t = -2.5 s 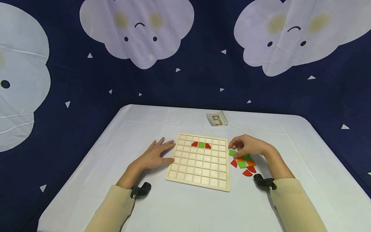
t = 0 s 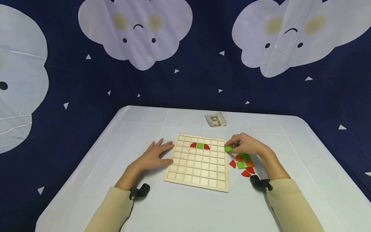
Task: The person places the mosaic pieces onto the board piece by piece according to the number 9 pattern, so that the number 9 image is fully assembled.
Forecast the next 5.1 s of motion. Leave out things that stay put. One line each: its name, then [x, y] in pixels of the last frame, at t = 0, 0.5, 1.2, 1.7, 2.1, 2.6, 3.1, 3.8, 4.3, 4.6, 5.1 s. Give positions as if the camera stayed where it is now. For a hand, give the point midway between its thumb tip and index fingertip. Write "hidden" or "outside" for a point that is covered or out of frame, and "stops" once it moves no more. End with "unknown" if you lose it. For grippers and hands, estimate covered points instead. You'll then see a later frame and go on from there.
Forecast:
green square mosaic tile: [228, 149] [222, 147] [214, 146] [208, 145] [204, 145] [200, 144] [195, 147] [193, 149] stops
right hand: [227, 150] [222, 148] [214, 146] [208, 146] [204, 146] [201, 145] [194, 149] [193, 151] [192, 152] [193, 150] [200, 146]

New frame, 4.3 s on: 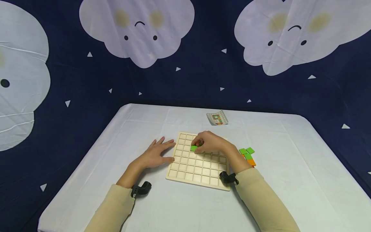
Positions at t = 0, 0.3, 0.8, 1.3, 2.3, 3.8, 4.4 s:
right hand: [194, 150] [195, 148] [202, 145] [208, 143] [225, 153] [235, 158] [233, 158]

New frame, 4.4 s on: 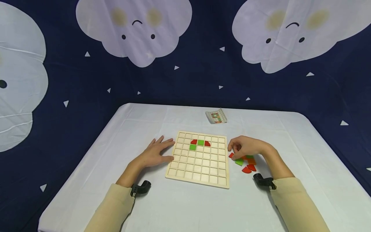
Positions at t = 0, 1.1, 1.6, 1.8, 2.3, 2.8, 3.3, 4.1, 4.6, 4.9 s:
red quarter-circle mosaic tile: [231, 155] [231, 151] [229, 148] [226, 148] [221, 147] [215, 145] [208, 145] [198, 146] [194, 149] [192, 151]
right hand: [232, 156] [232, 153] [229, 150] [226, 150] [220, 149] [215, 147] [208, 147] [198, 148] [193, 152] [191, 154]

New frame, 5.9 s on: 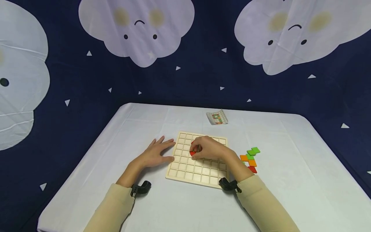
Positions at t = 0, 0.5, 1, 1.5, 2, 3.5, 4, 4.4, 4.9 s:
green square mosaic tile: [241, 163] [241, 163] [241, 163] [241, 163] [241, 163] [238, 159] [238, 158] [236, 157] [235, 156]
right hand: [192, 156] [193, 151] [197, 150] [206, 148] [216, 148] [234, 151] [237, 158] stops

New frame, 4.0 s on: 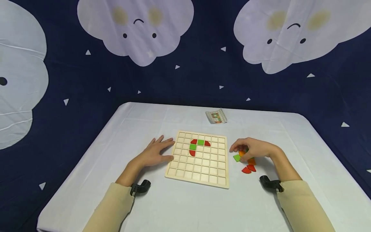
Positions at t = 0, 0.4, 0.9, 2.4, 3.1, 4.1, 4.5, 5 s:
green square mosaic tile: [237, 157] [235, 156] [235, 155] [226, 149] [218, 148] [207, 146] [205, 147] [201, 149]
right hand: [237, 156] [236, 156] [234, 156] [225, 150] [218, 149] [207, 147] [205, 148] [201, 150]

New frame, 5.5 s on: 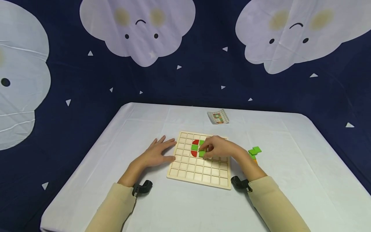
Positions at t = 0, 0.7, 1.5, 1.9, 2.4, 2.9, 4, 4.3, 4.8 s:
right hand: [202, 155] [201, 156] [208, 150] [215, 149] [225, 149] [234, 148] [248, 149] [251, 151] [254, 154]

